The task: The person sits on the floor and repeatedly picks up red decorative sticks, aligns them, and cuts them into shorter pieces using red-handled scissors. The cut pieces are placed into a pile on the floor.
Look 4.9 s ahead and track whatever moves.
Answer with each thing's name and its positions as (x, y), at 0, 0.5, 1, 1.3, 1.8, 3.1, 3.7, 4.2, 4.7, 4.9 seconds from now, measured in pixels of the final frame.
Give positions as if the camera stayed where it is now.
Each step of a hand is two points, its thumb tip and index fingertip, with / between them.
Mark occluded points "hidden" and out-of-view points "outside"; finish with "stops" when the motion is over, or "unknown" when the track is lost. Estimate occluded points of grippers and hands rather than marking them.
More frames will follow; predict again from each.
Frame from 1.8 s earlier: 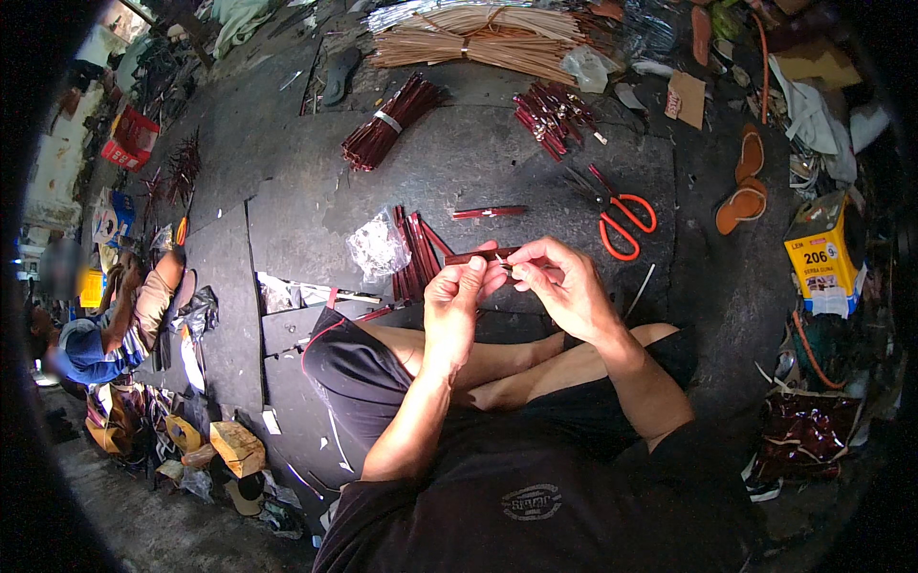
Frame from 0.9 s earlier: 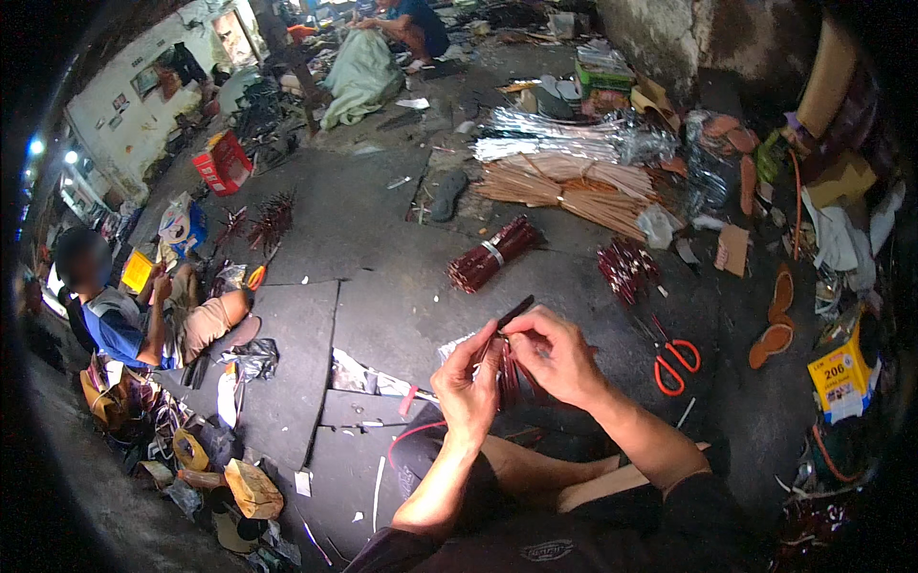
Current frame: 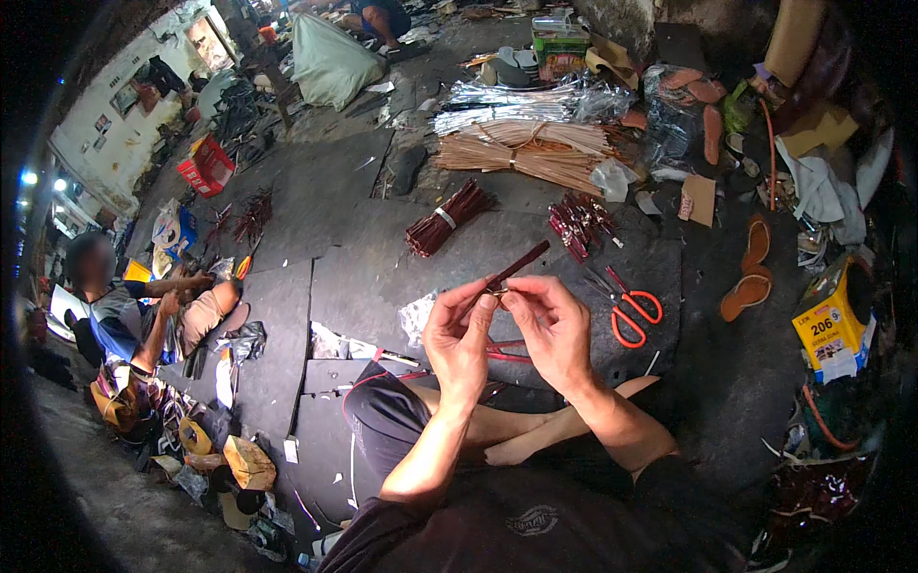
dark red strap with gold buckle: (498, 284) (509, 281) (505, 291) (511, 303) (503, 323) (504, 312) (508, 324) stops
left hand: (487, 300)/(480, 283) (499, 298)/(493, 281) (503, 308)/(495, 291) (503, 318)/(498, 301) (496, 335)/(497, 317) (489, 316)/(496, 299) (497, 326)/(500, 316) (498, 327)/(504, 322) (503, 325)/(505, 313) (506, 332)/(507, 317)
right hand: (509, 301)/(513, 283) (522, 302)/(522, 286) (521, 305)/(517, 295) (524, 314)/(529, 292) (517, 334)/(516, 313) (529, 315)/(523, 298) (525, 330)/(524, 317) (522, 333)/(517, 323) (515, 324)/(515, 322) (513, 331)/(516, 322)

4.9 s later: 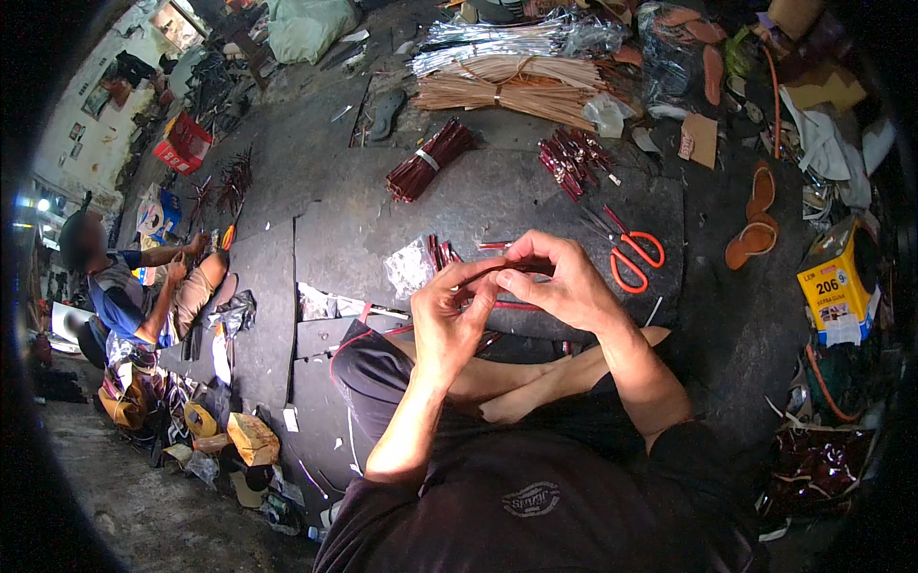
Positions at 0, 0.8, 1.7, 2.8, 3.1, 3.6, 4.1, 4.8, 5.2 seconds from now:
dark red strap with gold buckle: (498, 269) (493, 273) (473, 255) (470, 252) (479, 251) (470, 248) (501, 207) (496, 226) (496, 226)
left hand: (495, 281)/(495, 264) (493, 279)/(492, 270) (470, 270)/(467, 258) (446, 250)/(445, 239) (421, 254)/(434, 244) (425, 255)/(435, 244) (411, 263)/(416, 257) (445, 278)/(445, 272) (444, 281)/(444, 278)
right hand: (503, 280)/(506, 269) (506, 283)/(512, 274) (492, 277)/(483, 259) (519, 249)/(511, 243) (529, 244)/(518, 242) (511, 251)/(501, 251) (536, 214)/(531, 214) (530, 251)/(537, 241) (569, 205)/(577, 200)

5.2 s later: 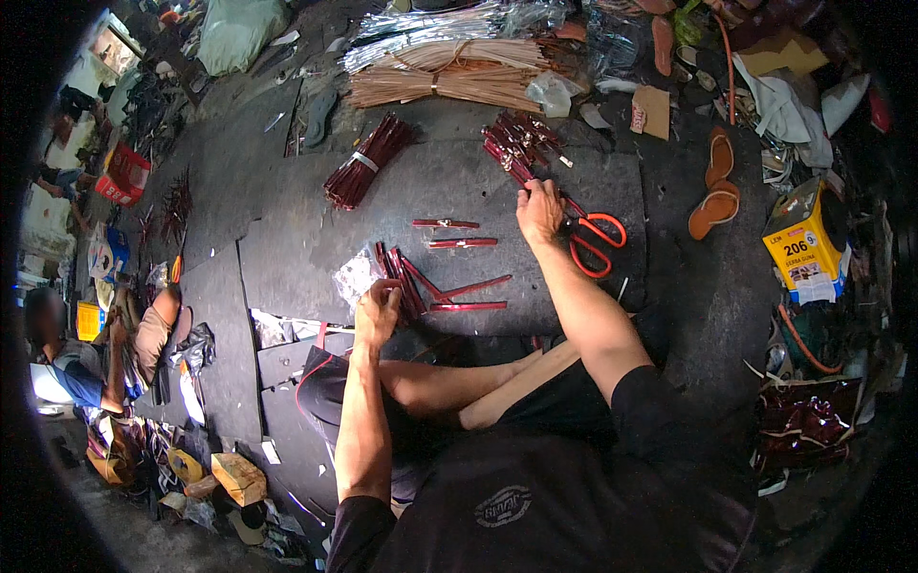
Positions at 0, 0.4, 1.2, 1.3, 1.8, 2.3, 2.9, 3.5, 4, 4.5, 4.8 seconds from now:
dark red strap with gold buckle: (446, 223) (446, 223) (399, 264) (399, 262) (374, 241) (366, 243) (371, 246) (380, 243) stops
dark red strap with gold buckle: hidden (505, 173) (447, 221) (445, 223) (368, 222) (349, 242) (354, 239) (360, 238) (376, 235) (372, 241) (365, 242)
left hand: (397, 289)/(397, 285) (396, 289)/(396, 283) (385, 260)/(391, 260) (384, 258)/(390, 258) (357, 237)/(360, 227) (339, 240)/(346, 233) (339, 257)/(353, 232) (346, 244)/(361, 241) (356, 242)/(373, 235) (358, 237)/(372, 235) (356, 237)/(365, 238)
right hand: (521, 191)/(529, 185) (522, 189)/(527, 185) (467, 222)/(467, 216) (471, 225)/(472, 221) (416, 219)/(421, 212) (410, 235)/(407, 217) (417, 224)/(412, 215) (418, 223)/(409, 221) (434, 217)/(415, 226) (435, 224)/(412, 235) (426, 221)/(411, 239)

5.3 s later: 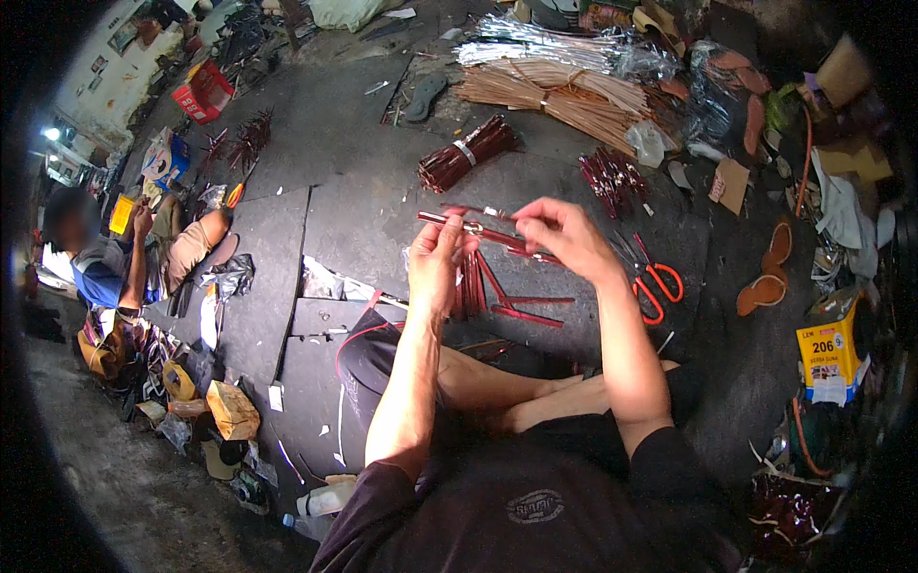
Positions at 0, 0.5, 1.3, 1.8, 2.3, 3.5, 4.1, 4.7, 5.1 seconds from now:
dark red strap with gold buckle: (472, 229) (478, 257) (535, 232) stops
dark red strap with gold buckle: (539, 256) (539, 256) (539, 256) (542, 258) (476, 242) (536, 262) stops
dark red strap with gold buckle: (489, 212) (533, 231) (589, 205) stops
left hand: (454, 220)/(462, 213) (463, 252)/(464, 255) (443, 243)/(439, 232) (466, 273)/(462, 263) (456, 239)/(460, 242) (474, 269)/(471, 260) (473, 270)/(469, 263) (491, 274)/(488, 267) (486, 282)/(483, 277)
right hand: (523, 228)/(520, 225) (540, 233)/(542, 232) (598, 223)/(603, 222) (556, 266)/(560, 258) (512, 256)/(514, 249) (560, 260)/(560, 255) (557, 264)/(562, 256) (572, 275)/(580, 267) (563, 266)/(562, 252)

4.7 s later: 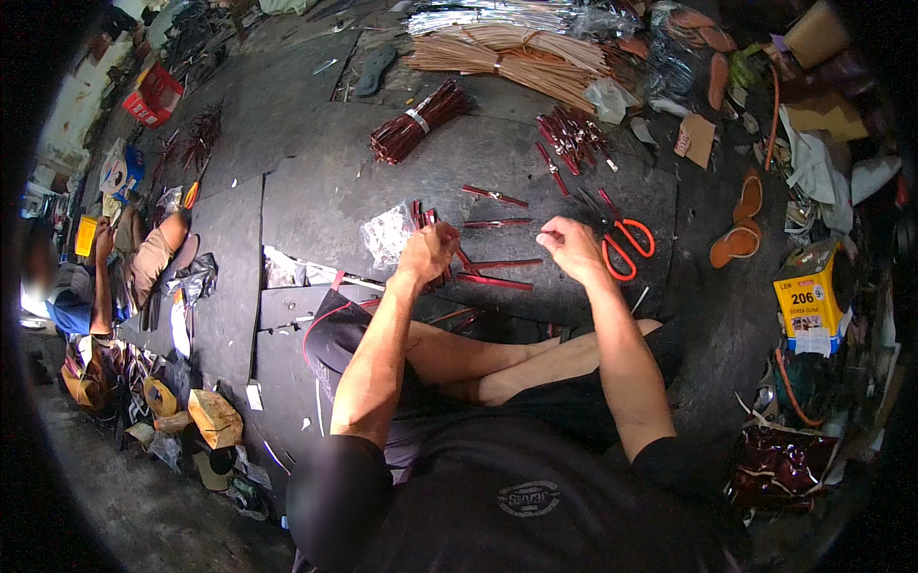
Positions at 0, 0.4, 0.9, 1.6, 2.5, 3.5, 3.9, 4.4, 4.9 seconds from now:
plain dark red strip: (506, 264) (506, 264) (501, 265) (500, 257) (494, 246) (489, 243) (490, 244) stops
left hand: (453, 242)/(450, 235) (450, 250)/(446, 246) (462, 265)/(459, 255) (464, 253)/(465, 248) (459, 240)/(457, 231) (490, 277)/(478, 238) stops
right hand: (538, 236)/(545, 227) (528, 228)/(526, 214) (523, 227)/(525, 222) (528, 224)/(530, 217) (523, 236)/(520, 231) (514, 246)/(511, 235) (514, 250)/(510, 237) (537, 229)/(533, 224) (523, 247)/(522, 243)

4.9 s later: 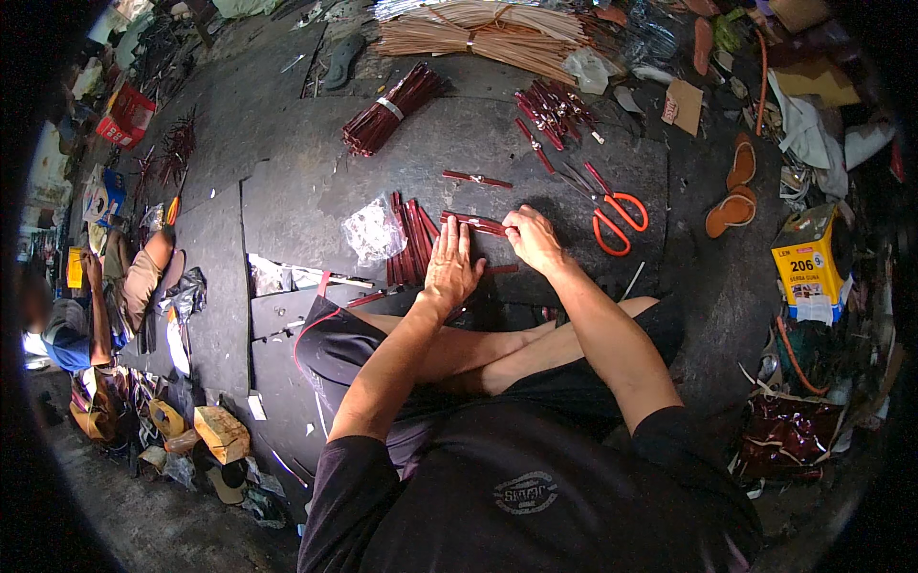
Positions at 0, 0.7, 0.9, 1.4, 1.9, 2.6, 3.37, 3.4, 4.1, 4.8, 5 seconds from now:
red-handled scissors: (608, 209) (608, 209) (608, 209) (608, 209) (608, 209) (607, 207) (552, 248) (549, 248) (511, 258) stops
right hand: (511, 229)/(510, 225) (499, 230)/(504, 223) (500, 225)/(501, 222) (507, 223)/(506, 222) (533, 200)/(534, 196) (614, 224)/(623, 202) (566, 217)/(539, 272) (564, 216)/(535, 275) (529, 220)/(503, 290) (530, 220)/(507, 290) (526, 212)/(501, 284)

